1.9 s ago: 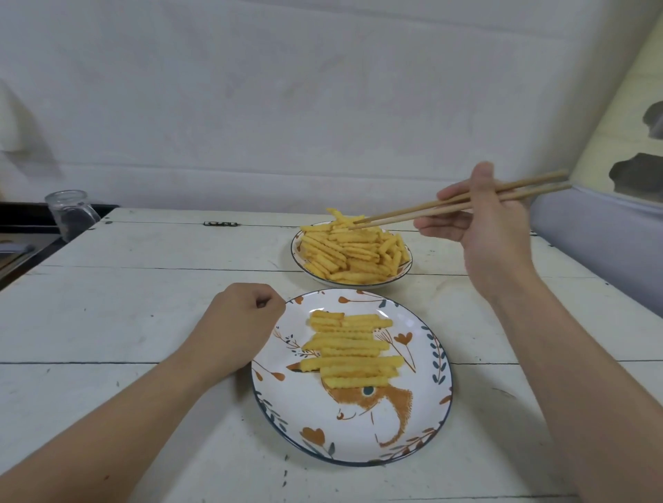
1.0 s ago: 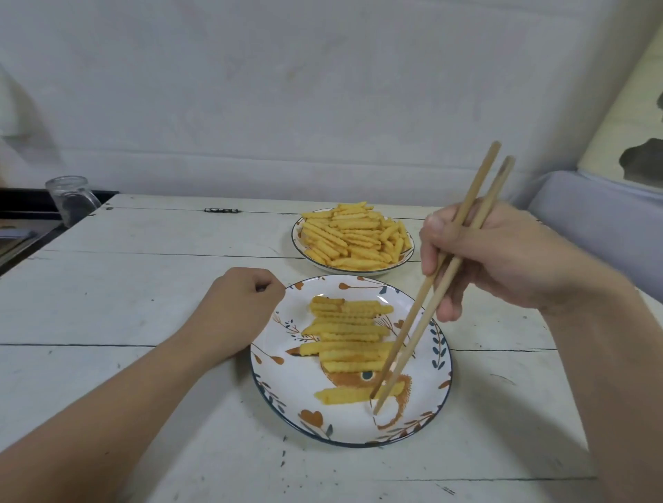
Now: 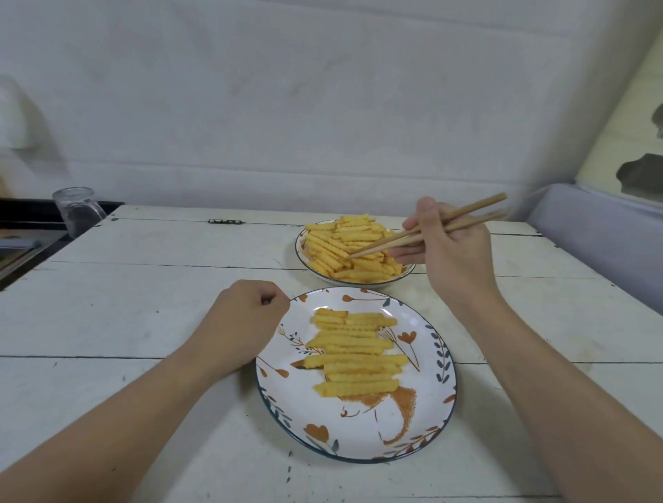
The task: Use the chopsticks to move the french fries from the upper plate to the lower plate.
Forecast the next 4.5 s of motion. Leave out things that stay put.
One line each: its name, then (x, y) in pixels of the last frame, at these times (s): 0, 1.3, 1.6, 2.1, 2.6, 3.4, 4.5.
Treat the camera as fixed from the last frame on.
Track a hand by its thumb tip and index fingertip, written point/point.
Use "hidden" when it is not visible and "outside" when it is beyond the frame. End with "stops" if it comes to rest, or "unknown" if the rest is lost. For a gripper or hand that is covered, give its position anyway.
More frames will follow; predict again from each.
wooden chopsticks: (428, 230) (474, 228) (441, 286) (435, 291) (429, 198) (430, 183) (459, 241)
long crinkle-cut french fry: hidden (354, 300) (364, 408) (363, 395) stops
right hand: (422, 196)/(405, 227) (495, 166)/(462, 219) (434, 224)/(424, 282) (429, 231)/(421, 282) (425, 162)/(407, 195) (443, 122)/(417, 177) (462, 174)/(453, 225)

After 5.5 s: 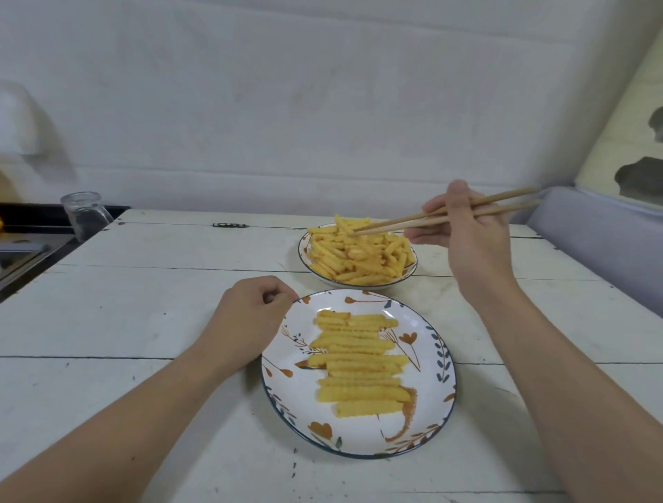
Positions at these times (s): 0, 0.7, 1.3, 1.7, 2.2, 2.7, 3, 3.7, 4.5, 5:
wooden chopsticks: (448, 215) (437, 295) (435, 291) (467, 228) (478, 220) (450, 255) (417, 255) (461, 275) (455, 232) (448, 240)
long crinkle-cut french fry: (352, 228) (384, 407) (367, 414) stops
crinkle-cut french fry: hidden hidden hidden hidden (371, 263) (353, 344) (332, 330) (375, 426) stops
thin french fry: hidden hidden hidden hidden hidden hidden hidden hidden (365, 268) (355, 306)
left hand: (282, 294)/(300, 304) (284, 293)/(302, 304) (286, 295)/(302, 306) (285, 294)/(302, 304) (285, 295)/(303, 305) (282, 295)/(302, 305) (269, 288)/(294, 301) (279, 290)/(300, 306) stops
right hand: (454, 181)/(426, 211) (439, 219)/(433, 271) (432, 232)/(432, 273) (470, 192)/(446, 224) (481, 181)/(453, 220) (457, 189)/(441, 241) (422, 198)/(407, 247) (461, 204)/(459, 251) (451, 195)/(433, 229) (446, 196)/(431, 236)

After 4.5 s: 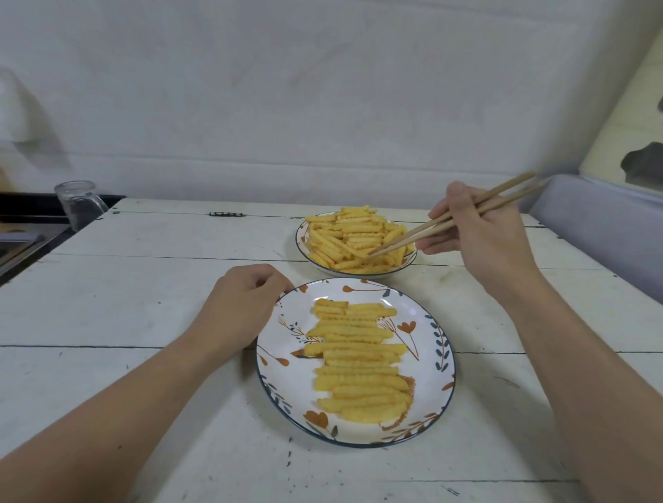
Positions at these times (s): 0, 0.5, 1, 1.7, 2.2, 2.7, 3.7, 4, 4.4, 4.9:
wooden chopsticks: (456, 218) (448, 226) (464, 223) (466, 220) (459, 231) (466, 231) (491, 217) (441, 234) (438, 232) (459, 227)
thin french fry: (363, 256) (352, 294) stops
short french fry: hidden hidden hidden (350, 268) (355, 267) (355, 267) (355, 267) (355, 267) (355, 267) (362, 261)
short crinkle-cut french fry: hidden hidden hidden hidden hidden (379, 264) (374, 303) stops
right hand: (452, 179)/(433, 216) (446, 180)/(431, 222) (466, 188)/(441, 218) (482, 172)/(447, 216) (465, 187)/(441, 223) (470, 192)/(446, 227) (498, 174)/(470, 213) (440, 200)/(424, 228) (436, 197)/(423, 226) (463, 190)/(444, 220)

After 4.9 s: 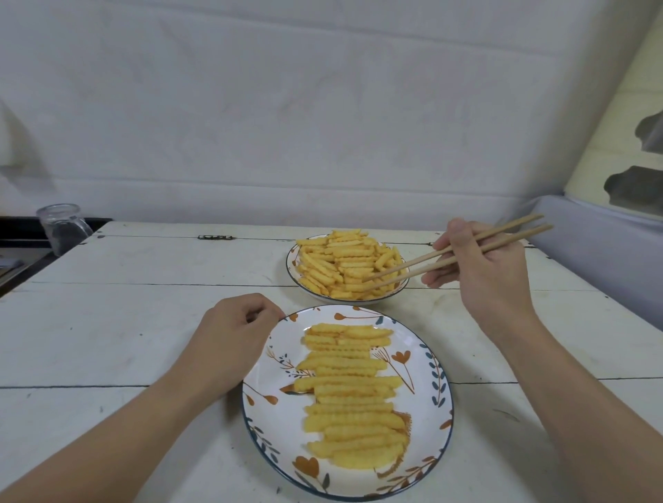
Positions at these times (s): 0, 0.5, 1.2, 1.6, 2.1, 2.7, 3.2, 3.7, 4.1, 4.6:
wooden chopsticks: (451, 254) (449, 264) (472, 249) (445, 261) (467, 262) (456, 269) (392, 245) (457, 239) (448, 262) (457, 245)
short french fry: (354, 287) (335, 330) (324, 335) stops
small french fry: hidden hidden hidden (365, 283) (363, 337) (364, 340) (369, 331) stops
small crinkle-cut french fry: hidden hidden hidden hidden hidden hidden (314, 259) (338, 287) (344, 337) (353, 339)
right hand: (454, 217)/(436, 247) (468, 211)/(443, 255) (475, 211)/(450, 244) (446, 228)/(426, 254) (464, 213)/(447, 260) (458, 219)/(441, 261) (393, 218)/(376, 238) (474, 189)/(443, 232) (440, 217)/(425, 266) (458, 207)/(435, 239)

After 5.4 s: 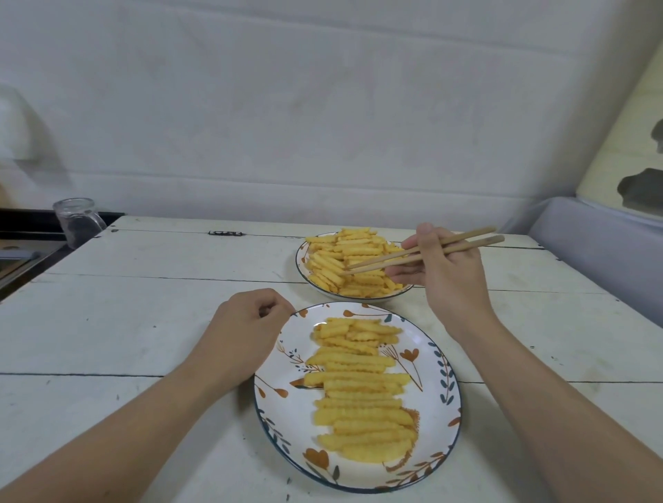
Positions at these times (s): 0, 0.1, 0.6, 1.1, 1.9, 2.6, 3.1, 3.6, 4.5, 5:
wooden chopsticks: (424, 253) (428, 250) (474, 262) (460, 264) (461, 263) (466, 268) (482, 243) (449, 241) (484, 264) (496, 245)
crinkle-cut french fry: (330, 263) (334, 261) (348, 347) (356, 349) stops
crinkle-cut french fry: hidden hidden hidden hidden hidden hidden hidden (365, 250) (360, 359) (359, 358)
right hand: (423, 222)/(403, 247) (430, 219)/(407, 245) (481, 204)/(459, 255) (472, 209)/(446, 256) (460, 215)/(442, 257) (469, 214)/(446, 259) (481, 210)/(456, 237) (446, 213)/(429, 234) (481, 209)/(464, 256) (497, 210)/(474, 238)

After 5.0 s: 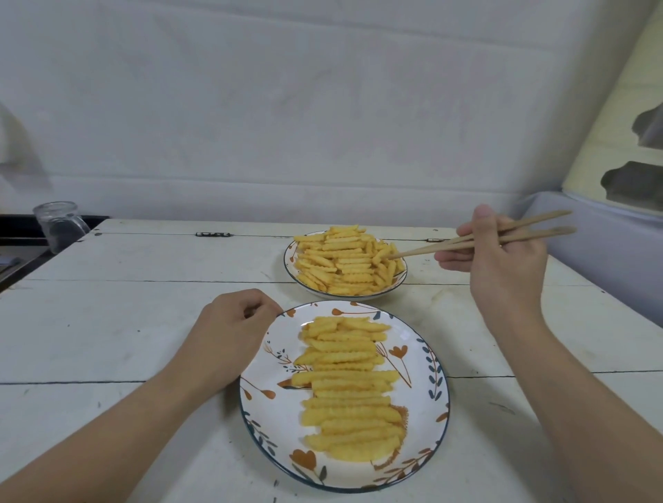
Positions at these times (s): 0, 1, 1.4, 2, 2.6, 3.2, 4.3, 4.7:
wooden chopsticks: (482, 240) (464, 244) (466, 242) (458, 259) (435, 251) (441, 243) (464, 254) (470, 249)
crinkle-cut french fry: (382, 255) (379, 255) (345, 286) (346, 346) stops
crinkle-cut french fry: hidden hidden hidden hidden hidden (355, 254) (355, 324) (364, 325)
right hand: (482, 204)/(459, 233) (476, 216)/(447, 240) (479, 198)/(456, 235) (462, 205)/(446, 248) (439, 219)/(422, 242) (439, 215)/(423, 233) (470, 200)/(449, 244) (487, 193)/(461, 235)

